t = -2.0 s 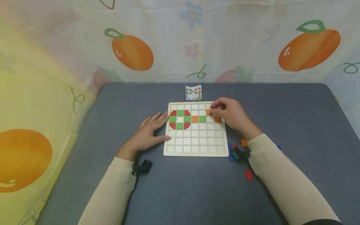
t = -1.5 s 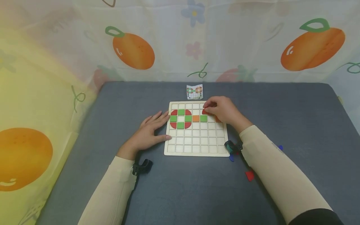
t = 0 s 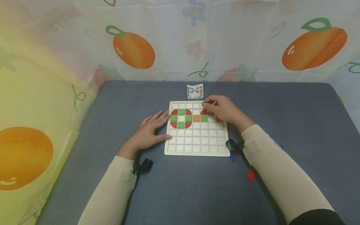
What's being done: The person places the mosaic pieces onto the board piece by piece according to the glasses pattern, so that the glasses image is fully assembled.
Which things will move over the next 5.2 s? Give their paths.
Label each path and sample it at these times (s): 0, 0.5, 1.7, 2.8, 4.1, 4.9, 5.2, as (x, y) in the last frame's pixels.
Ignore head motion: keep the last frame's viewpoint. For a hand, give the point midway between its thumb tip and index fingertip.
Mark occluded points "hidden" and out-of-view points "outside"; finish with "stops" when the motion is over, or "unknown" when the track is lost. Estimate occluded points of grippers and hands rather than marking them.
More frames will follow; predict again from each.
red quarter-circle tile: hidden hidden (272, 148) (266, 142) (265, 134) (254, 127) (248, 124)
right hand: (199, 106) (206, 101) (262, 119) (261, 143) (259, 133) (250, 125) (243, 121)

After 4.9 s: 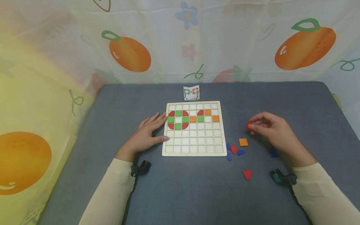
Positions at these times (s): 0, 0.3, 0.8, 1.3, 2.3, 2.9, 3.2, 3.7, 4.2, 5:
red quarter-circle tile: (249, 126) (243, 124) (231, 117) (219, 110) (214, 112) stops
right hand: (245, 125) (238, 121) (226, 113) (215, 109) (212, 107) (218, 106) (226, 111) (238, 129) (238, 141) (238, 140)

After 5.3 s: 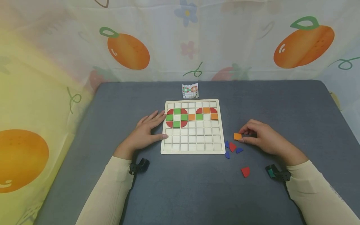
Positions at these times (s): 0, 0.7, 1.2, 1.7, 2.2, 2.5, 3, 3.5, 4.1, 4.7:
orange square tile: (237, 136) (227, 129) (214, 125) (209, 123) stops
red quarter-circle tile: (232, 147) (232, 147) (232, 147) (232, 147) (232, 147) (232, 147) (232, 147) (232, 147) (233, 137) (234, 136)
right hand: (236, 138) (225, 130) (212, 126) (207, 125) (205, 121) (213, 116) (230, 116) (226, 135) (227, 139) (229, 137)

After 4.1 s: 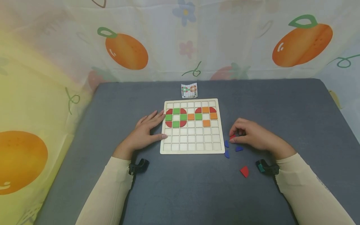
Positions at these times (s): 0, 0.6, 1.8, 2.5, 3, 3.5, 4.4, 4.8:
red quarter-circle tile: (232, 137) (233, 135) (221, 127) (201, 125) stops
right hand: (226, 139) (229, 136) (217, 127) (198, 124) (194, 122) (195, 122) (195, 116) (207, 111)

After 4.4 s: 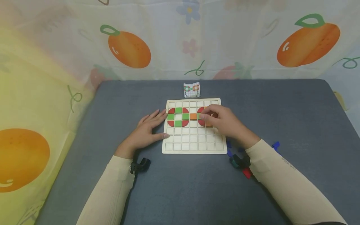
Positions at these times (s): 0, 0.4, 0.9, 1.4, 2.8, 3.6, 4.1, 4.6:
red quarter-circle tile: (247, 173) (247, 173) (247, 173) (247, 173) (247, 171) (242, 160) (242, 157) (243, 146)
right hand: (198, 116) (210, 111) (236, 115) (239, 134) (241, 169) (236, 162) (236, 159) (235, 148)

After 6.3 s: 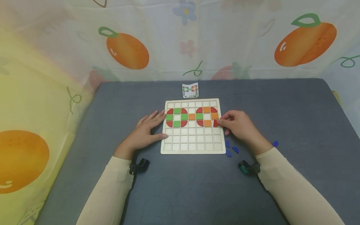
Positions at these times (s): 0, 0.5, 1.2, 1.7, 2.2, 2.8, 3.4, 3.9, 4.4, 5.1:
small blue tile: (227, 144) (227, 144) (227, 144) (227, 144) (227, 144) (227, 143) (227, 138) (221, 137) (195, 140) (172, 134)
right hand: (215, 122) (214, 118) (222, 114) (225, 133) (224, 144) (224, 144) (224, 139) (218, 139) (193, 142) (170, 134)

